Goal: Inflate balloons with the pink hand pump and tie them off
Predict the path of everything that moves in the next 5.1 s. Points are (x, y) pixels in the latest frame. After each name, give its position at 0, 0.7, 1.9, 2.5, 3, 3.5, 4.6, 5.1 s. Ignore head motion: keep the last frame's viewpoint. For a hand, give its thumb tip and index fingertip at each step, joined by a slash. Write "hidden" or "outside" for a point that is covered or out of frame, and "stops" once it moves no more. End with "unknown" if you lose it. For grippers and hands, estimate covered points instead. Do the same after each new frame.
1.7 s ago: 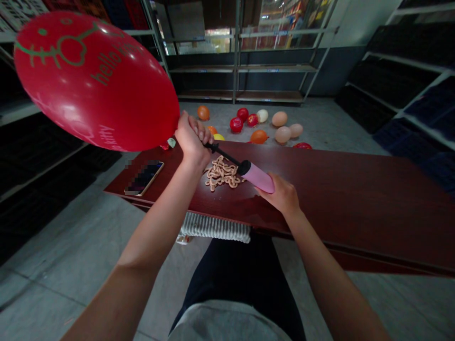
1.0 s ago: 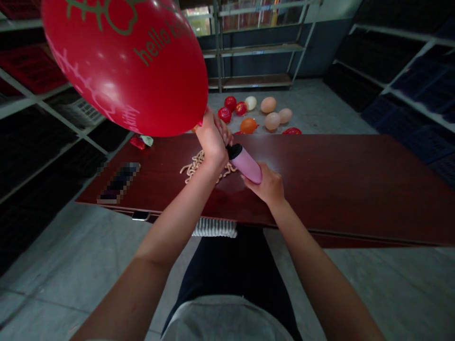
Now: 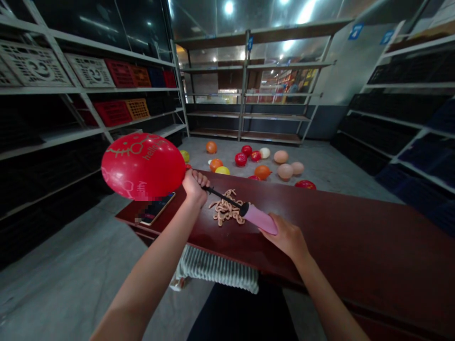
red Hello Kitty balloon: (144, 167) (202, 167) (182, 178) (177, 164) (178, 162) (188, 169) (172, 169) (191, 166)
pink hand pump: (259, 219) (268, 214) (286, 217) (263, 199) (295, 209) (277, 200) (292, 208) (265, 201)
left hand: (196, 170)/(194, 180) (237, 179)/(239, 191) (220, 177)/(221, 190) (222, 169)/(224, 180) (218, 166)/(218, 176) (223, 169)/(225, 181) (214, 170)/(214, 181) (230, 173)/(232, 185)
right hand: (264, 226)/(267, 215) (272, 221)/(276, 212) (286, 228)/(292, 216) (269, 208)/(272, 198) (301, 218)/(304, 209) (279, 207)/(284, 198) (295, 217)/(298, 207) (270, 209)/(273, 199)

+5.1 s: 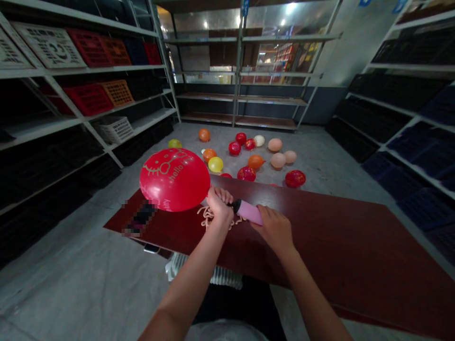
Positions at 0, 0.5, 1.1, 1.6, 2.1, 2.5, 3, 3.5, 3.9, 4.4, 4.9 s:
red Hello Kitty balloon: (175, 180) (165, 182) (158, 182) (174, 192) (159, 184) (159, 177) (162, 192) (150, 186) (155, 177) (158, 182) (146, 176)
pink hand pump: (250, 212) (259, 218) (269, 222) (247, 215) (265, 223) (271, 216) (242, 211) (267, 219) (266, 217) (244, 212) (261, 219)
left hand: (216, 185)/(218, 198) (210, 184)/(210, 196) (203, 180)/(205, 193) (212, 187)/(215, 200) (202, 182)/(203, 193) (201, 178)/(201, 188) (206, 185)/(207, 198) (197, 180)/(197, 192) (197, 177)/(198, 189) (208, 182)/(210, 196) (194, 177)/(194, 190)
right hand: (255, 218)/(258, 208) (262, 223)/(266, 213) (272, 225)/(275, 216) (248, 221)/(253, 211) (267, 228)/(272, 217) (272, 221)/(278, 210) (243, 219)/(249, 208) (269, 225)/(274, 214) (266, 223)/(273, 212) (243, 220)/(250, 208) (263, 226)/(268, 213)

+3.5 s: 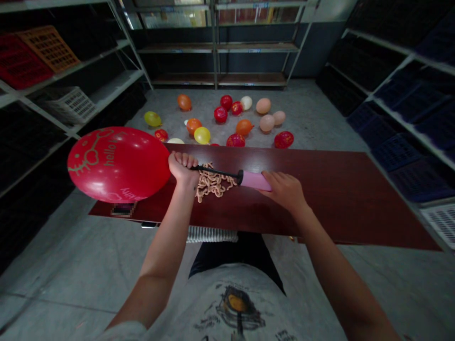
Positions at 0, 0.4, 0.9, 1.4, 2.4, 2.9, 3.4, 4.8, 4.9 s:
red Hello Kitty balloon: (119, 165) (121, 153) (127, 159) (109, 153) (128, 152) (98, 121) (110, 123) (128, 127) (135, 130)
pink hand pump: (255, 181) (254, 179) (232, 178) (249, 182) (231, 171) (246, 175) (242, 175) (250, 151) (244, 152)
left hand: (177, 151)/(178, 164) (176, 148)/(179, 161) (189, 151)/(193, 166) (172, 149)/(174, 162) (189, 140)/(192, 154) (173, 123)/(171, 135) (184, 130)/(185, 144) (187, 122)/(193, 134) (195, 123)/(201, 136)
right hand: (258, 187)/(263, 175) (255, 185)/(261, 173) (233, 186)/(239, 172) (252, 188)/(257, 175) (231, 180)/(238, 165) (246, 183)/(253, 169) (242, 183)/(249, 170) (256, 154)/(259, 147) (251, 156)/(255, 148)

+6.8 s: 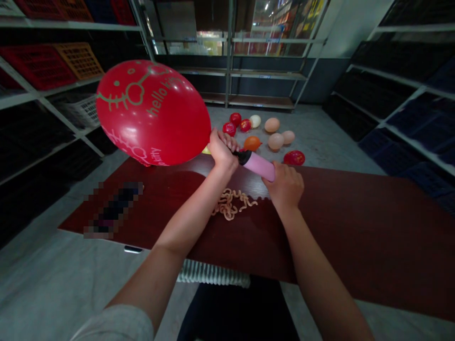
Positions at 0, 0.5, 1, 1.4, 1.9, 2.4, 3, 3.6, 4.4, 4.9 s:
red Hello Kitty balloon: (154, 114) (95, 109) (129, 119) (144, 118) (87, 111) (121, 101) (122, 111) (74, 93) outside (107, 176)
pink hand pump: (259, 166) (275, 164) (269, 166) (263, 166) (276, 164) (268, 167) (268, 167) (269, 171) (230, 265) (263, 257)
left hand: (216, 127)/(221, 141) (182, 113)/(186, 131) (221, 121)/(228, 145) (218, 127)/(222, 144) (181, 110)/(185, 129) (220, 119)/(227, 144) (201, 121)/(204, 137) (199, 116)/(209, 140) (179, 197)/(183, 225) (170, 195)/(164, 214)
right hand: (268, 174)/(274, 164) (279, 171)/(285, 162) (270, 175)/(274, 169) (269, 176)/(272, 167) (280, 173)/(283, 164) (268, 178)/(272, 172) (272, 175)/(277, 166) (267, 178)/(273, 172) (221, 237)/(214, 216) (245, 241)/(235, 225)

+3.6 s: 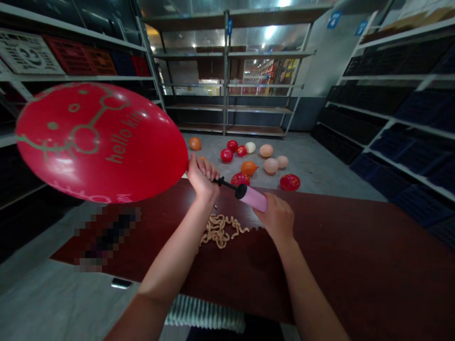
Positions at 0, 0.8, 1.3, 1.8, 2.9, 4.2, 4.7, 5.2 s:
red Hello Kitty balloon: (102, 143) (27, 213) (111, 204) hidden (251, 163) (227, 166) (246, 163) (256, 162)
pink hand pump: (253, 199) (218, 286) (252, 283) (232, 271) stops
left hand: (195, 153)/(202, 172) (173, 224)/(175, 252) (166, 221)/(158, 241) unknown
right hand: (258, 204)/(262, 198) (211, 266)/(205, 242) (237, 271)/(227, 253) (211, 262)/(198, 240) (235, 204)/(233, 203) (229, 208)/(226, 209) (239, 199)/(236, 201) (243, 187)/(242, 190)

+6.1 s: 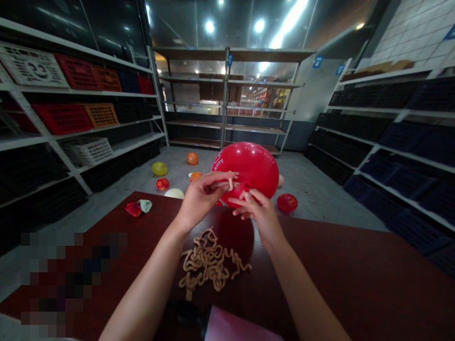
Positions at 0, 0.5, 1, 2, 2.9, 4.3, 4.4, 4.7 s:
red Hello Kitty balloon: (246, 173) (243, 175) (266, 168) (259, 169) (234, 178) (230, 187) (233, 193) (246, 172)
short piece of beige string: (231, 185) (231, 198) (214, 213) (210, 190) (225, 199) (246, 193) stops
left hand: (229, 188)/(234, 176) (229, 192)/(232, 190) (225, 201)/(223, 200) (219, 180)/(219, 183) (230, 191)/(239, 188) (243, 192)/(245, 192) (242, 193)/(244, 190) (238, 184)/(239, 184)
right hand: (243, 191)/(241, 199) (241, 193)/(238, 198) (245, 192)/(242, 196) (243, 193)/(239, 197) (236, 198)/(231, 202) (246, 194)/(238, 195) (254, 190)/(236, 190) (262, 188)/(242, 183)

